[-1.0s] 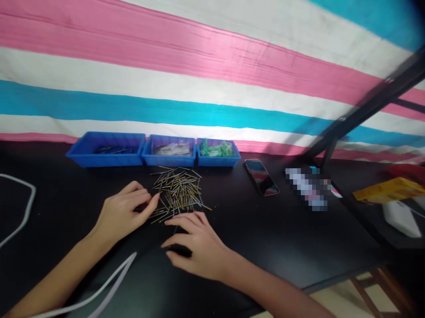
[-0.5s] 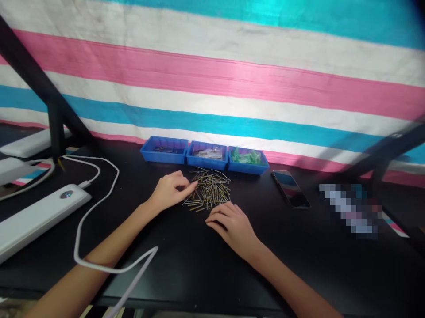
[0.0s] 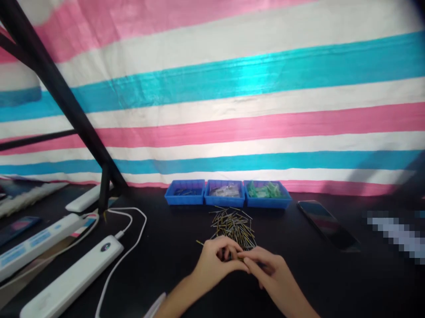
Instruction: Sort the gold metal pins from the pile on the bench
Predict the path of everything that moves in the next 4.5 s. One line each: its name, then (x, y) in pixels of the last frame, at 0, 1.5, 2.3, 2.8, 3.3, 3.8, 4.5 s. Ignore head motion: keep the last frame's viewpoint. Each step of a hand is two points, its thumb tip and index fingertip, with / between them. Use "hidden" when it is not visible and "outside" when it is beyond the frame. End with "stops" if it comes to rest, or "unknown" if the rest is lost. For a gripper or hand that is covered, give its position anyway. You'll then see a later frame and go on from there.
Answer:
thin metal pin: (240, 256) (187, 198) hidden hidden hidden hidden hidden
left hand: (251, 272)/(242, 255) (194, 202)/(192, 198) (212, 250)/(210, 239) (215, 227)/(211, 229) (240, 249)/(238, 254) (247, 256)/(242, 245) (244, 253)/(244, 250)
right hand: (244, 260)/(236, 260) (250, 253)/(245, 249) (248, 260)/(243, 254) (245, 261)/(240, 256) (243, 264)/(241, 253) (248, 253)/(241, 244) (250, 249)/(245, 245)

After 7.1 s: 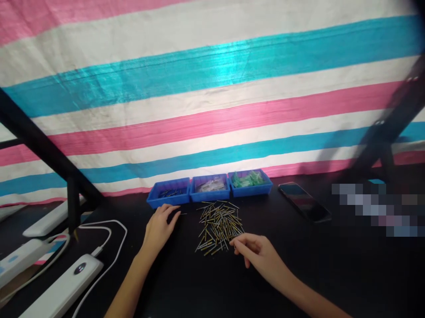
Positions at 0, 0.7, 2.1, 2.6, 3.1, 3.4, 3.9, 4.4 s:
thin metal pin: hidden (233, 242) (233, 245) (173, 201) hidden hidden hidden hidden
left hand: (181, 213)/(181, 208) (227, 245)/(231, 245) (234, 248)/(232, 248) (177, 204)/(179, 199) (163, 199)/(165, 190) (192, 220)/(192, 213) (218, 240)/(217, 238) (221, 237)/(220, 236)
right hand: (234, 242)/(230, 249) (235, 241)/(231, 248) (234, 244)/(234, 251) (234, 251)/(229, 248) (232, 253)/(228, 250) (231, 253)/(228, 251) (231, 251)/(227, 252) (233, 250)/(228, 241)

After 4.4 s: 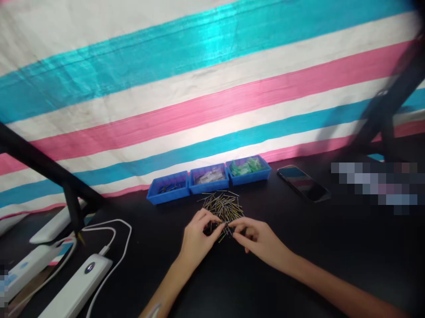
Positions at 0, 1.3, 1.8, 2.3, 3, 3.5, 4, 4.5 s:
thin metal pin: (227, 225) (234, 233) (170, 196) hidden hidden hidden hidden hidden
left hand: (222, 225)/(221, 225) (240, 240)/(234, 238) (173, 197)/(173, 193) (164, 196)/(163, 187) (215, 237)/(209, 231) (216, 229)/(216, 228) (216, 221)/(220, 215) (233, 244)/(226, 238)
right hand: (234, 236)/(229, 228) (234, 230)/(235, 236) unknown

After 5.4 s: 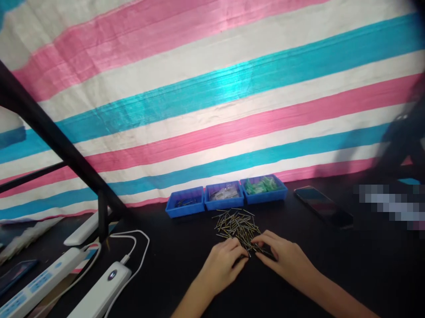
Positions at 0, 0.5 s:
left hand: (246, 260)/(249, 260) (243, 252)/(249, 254)

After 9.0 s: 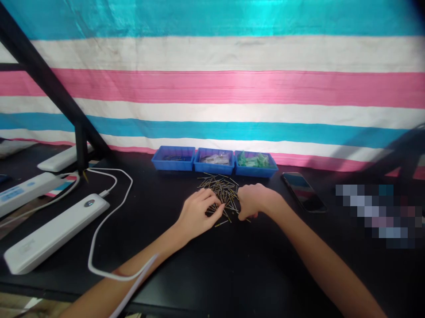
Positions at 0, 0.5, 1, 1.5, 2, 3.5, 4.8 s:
thin metal pin: hidden (223, 203) (219, 191) (215, 188) (187, 164) hidden hidden
left hand: (222, 206)/(220, 208) (229, 208)/(227, 211) (216, 194)/(217, 191) (211, 188)/(210, 187) (190, 164)/(187, 164) (216, 210)/(218, 187) (208, 189)/(205, 194)
right hand: (245, 218)/(250, 218) (225, 206)/(226, 207) (224, 194)/(224, 196) (221, 191)/(221, 194) (229, 176)/(225, 176) (224, 194)/(223, 187) (217, 186)/(211, 187)

